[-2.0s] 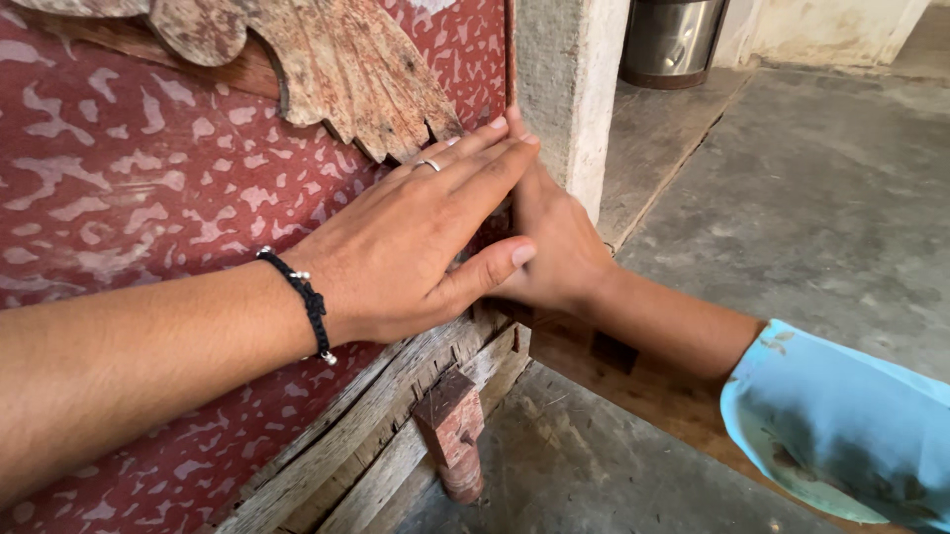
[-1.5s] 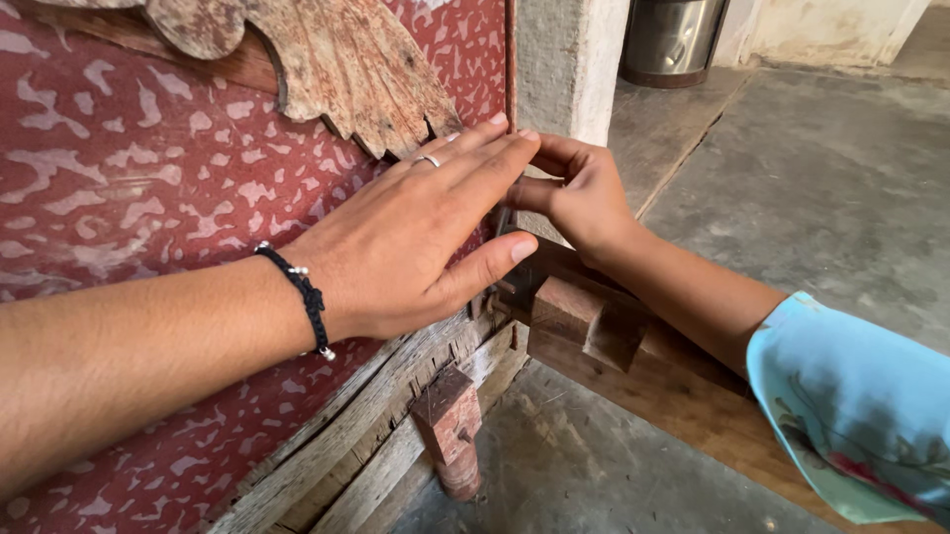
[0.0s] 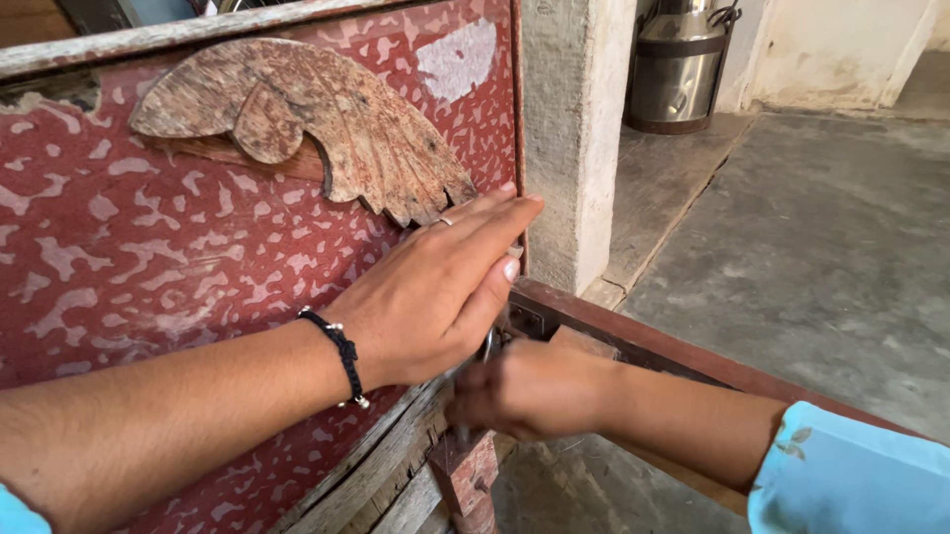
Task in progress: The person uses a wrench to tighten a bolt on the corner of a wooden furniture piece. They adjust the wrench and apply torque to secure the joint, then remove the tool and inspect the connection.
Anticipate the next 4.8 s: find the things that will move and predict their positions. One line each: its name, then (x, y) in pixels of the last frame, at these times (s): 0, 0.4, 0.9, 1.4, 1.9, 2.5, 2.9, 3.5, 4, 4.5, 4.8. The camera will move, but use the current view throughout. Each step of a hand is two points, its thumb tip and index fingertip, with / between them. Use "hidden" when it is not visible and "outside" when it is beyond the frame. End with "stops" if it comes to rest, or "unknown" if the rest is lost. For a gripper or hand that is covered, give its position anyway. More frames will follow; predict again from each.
silver open-ended wrench: (488, 346) (486, 367) (489, 365) (489, 365) hidden hidden hidden hidden hidden hidden hidden
left hand: (503, 265)/(523, 199) (506, 272)/(529, 204) (504, 276)/(530, 206) (500, 277)/(528, 207) (504, 282)/(529, 209) (517, 287)/(532, 213) (525, 287)/(533, 203) stops
right hand: (488, 424)/(463, 419) (484, 437)/(481, 426) (487, 440)/(487, 427) (472, 437)/(469, 425) (462, 412)/(451, 402) (444, 399)/(432, 371) (434, 378)/(417, 342) (462, 383)/(441, 341) (459, 380)/(478, 229) (463, 331)/(488, 217) (491, 287)/(494, 220)

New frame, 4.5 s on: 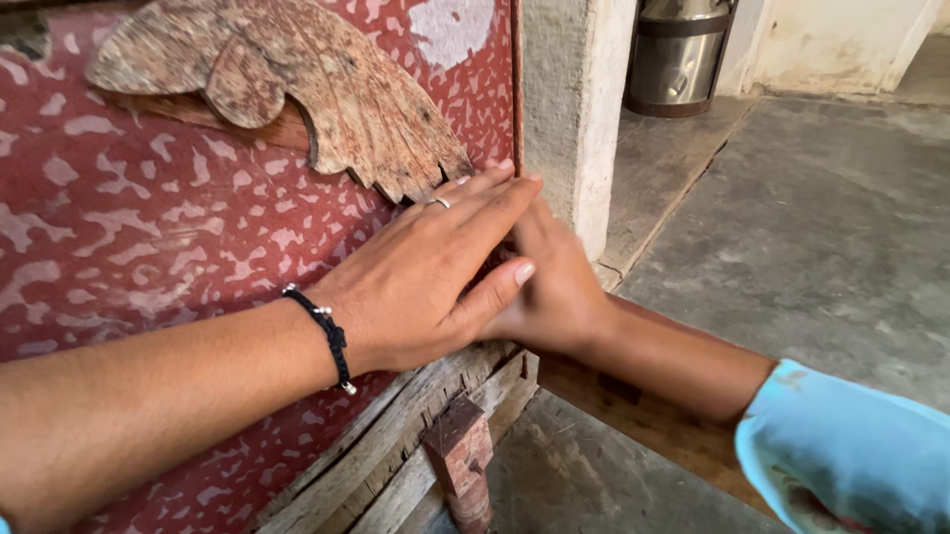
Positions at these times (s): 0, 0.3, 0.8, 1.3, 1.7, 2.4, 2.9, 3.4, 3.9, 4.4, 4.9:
silver open-ended wrench: hidden hidden hidden hidden hidden (529, 224) (530, 224) (517, 260) (504, 297) (490, 335) (473, 350)
right hand: (456, 309)/(484, 190) (487, 264)/(490, 193) (505, 225)/(496, 204) (509, 222)/(505, 194) (510, 218)/(514, 204) (518, 214)/(509, 214) (521, 215)/(526, 237) (503, 225)/(492, 210) (478, 401)/(475, 390) (471, 409)/(466, 398) (479, 409)/(468, 403)

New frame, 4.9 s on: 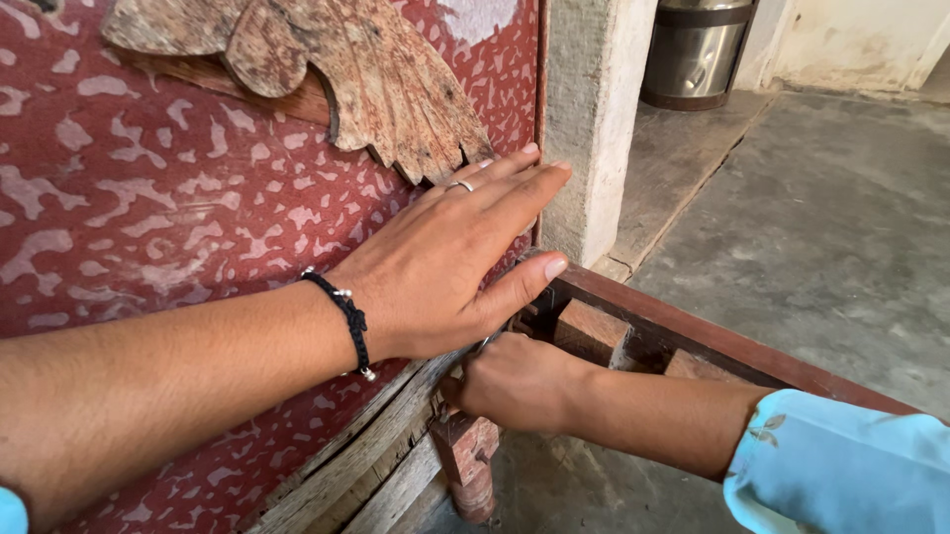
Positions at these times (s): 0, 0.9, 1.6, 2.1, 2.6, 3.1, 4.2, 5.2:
silver open-ended wrench: (484, 343) (460, 366) (460, 359) hidden hidden hidden hidden (507, 274)
left hand: (557, 262)/(554, 163) (554, 258)/(550, 163) (550, 259)/(546, 164) (553, 258)/(547, 165) (555, 258)/(550, 164) (555, 261)/(552, 163) (477, 256)/(540, 188) (489, 228)/(495, 182)
right hand: (489, 402)/(478, 395) (469, 386)/(418, 286) (467, 377)/(437, 254) (472, 373)/(443, 245) (457, 361)/(449, 248) (463, 354)/(453, 236) (482, 254)/(512, 169) (504, 243)/(518, 194)

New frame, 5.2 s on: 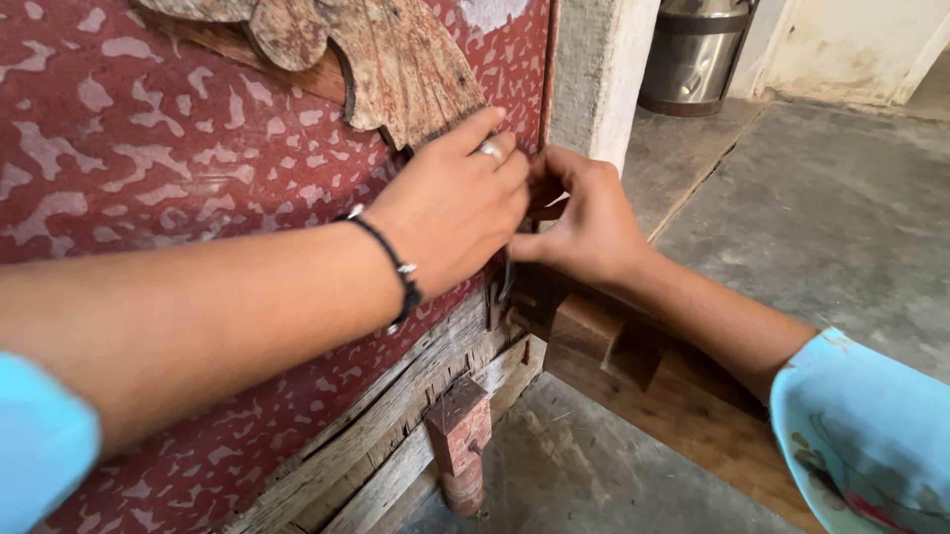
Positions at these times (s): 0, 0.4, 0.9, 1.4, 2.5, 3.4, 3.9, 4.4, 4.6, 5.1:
silver open-ended wrench: (509, 270) (509, 261) (513, 251) (512, 257) (512, 244) (521, 243) (520, 245) (525, 248) (521, 261) (519, 282)
left hand: (493, 222)/(501, 177) (514, 192)/(515, 184) (528, 169)/(525, 164) (524, 177)/(531, 152) (534, 141)/(536, 130) (544, 161)/(540, 148) (527, 171)/(528, 169) (535, 186)/(534, 181) (521, 196)/(511, 194) (500, 251)/(522, 159)
right hand: (508, 238)/(523, 190) (521, 218)/(515, 192) (519, 204)/(519, 185) (513, 231)/(513, 185) (518, 208)/(529, 203) (535, 200)/(544, 192) (542, 199)/(539, 194) (547, 204)/(551, 204) (532, 214)/(532, 202) (496, 282)/(510, 257)

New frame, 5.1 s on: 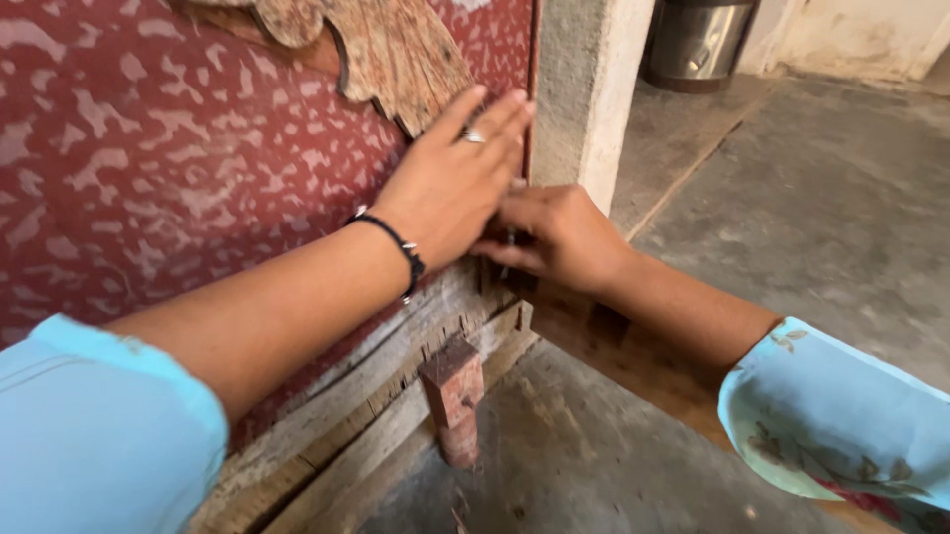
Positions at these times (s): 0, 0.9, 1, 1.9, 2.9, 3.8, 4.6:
silver open-ended wrench: (509, 249) hidden hidden hidden (525, 490) (536, 489) (516, 449)
small metal nut: hidden hidden hidden (509, 515) hidden hidden (488, 449)
left hand: (491, 221)/(513, 128) (465, 483)/(418, 407) (465, 490)/(418, 416) (469, 491)/(445, 428) (492, 490)/(496, 461) (508, 498)/(514, 486) (496, 444)/(486, 432)
right hand: (487, 249)/(500, 224) (516, 472)/(503, 448) (514, 486)/(502, 460) (521, 499)/(514, 487) outside/(515, 517) (539, 510)/(544, 492) (525, 464)/(529, 447)

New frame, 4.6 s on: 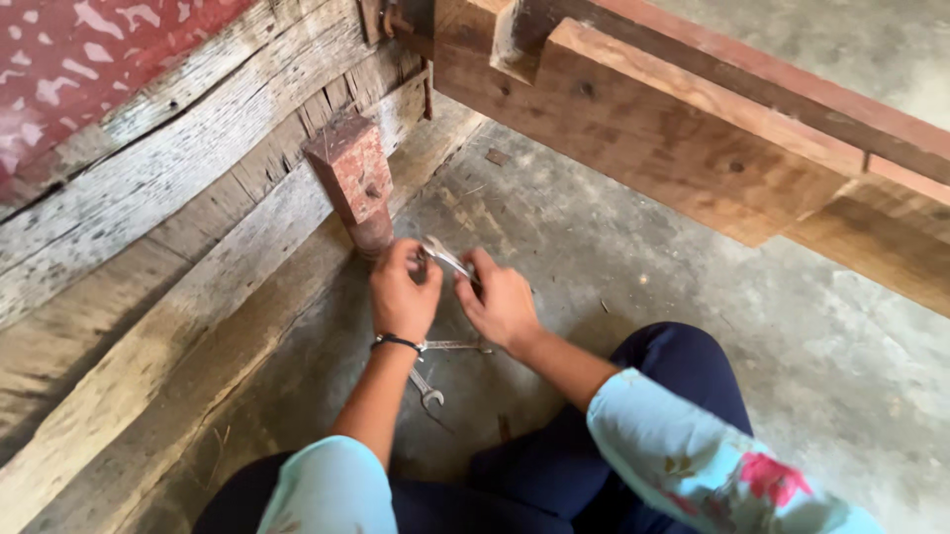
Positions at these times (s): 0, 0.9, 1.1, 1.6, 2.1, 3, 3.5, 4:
silver open-ended wrench: (453, 263) (433, 59) (443, 54) (438, 57) (456, 75) (453, 66) (458, 63) (472, 112)
left hand: (433, 260)/(421, 248) (326, 66)/(333, 25) (341, 36)/outside (378, 7)/(373, 5) (420, 31)/(412, 36) (423, 65)/(424, 53) (424, 74)/(419, 67) (425, 69)/(419, 71)
right hand: (462, 275)/(466, 261) (465, 85)/(445, 38) (480, 64)/(450, 31) (479, 69)/(439, 51) (487, 82)/(455, 58) (485, 71)/(463, 53) (487, 72)/(468, 56) (503, 111)/(476, 98)

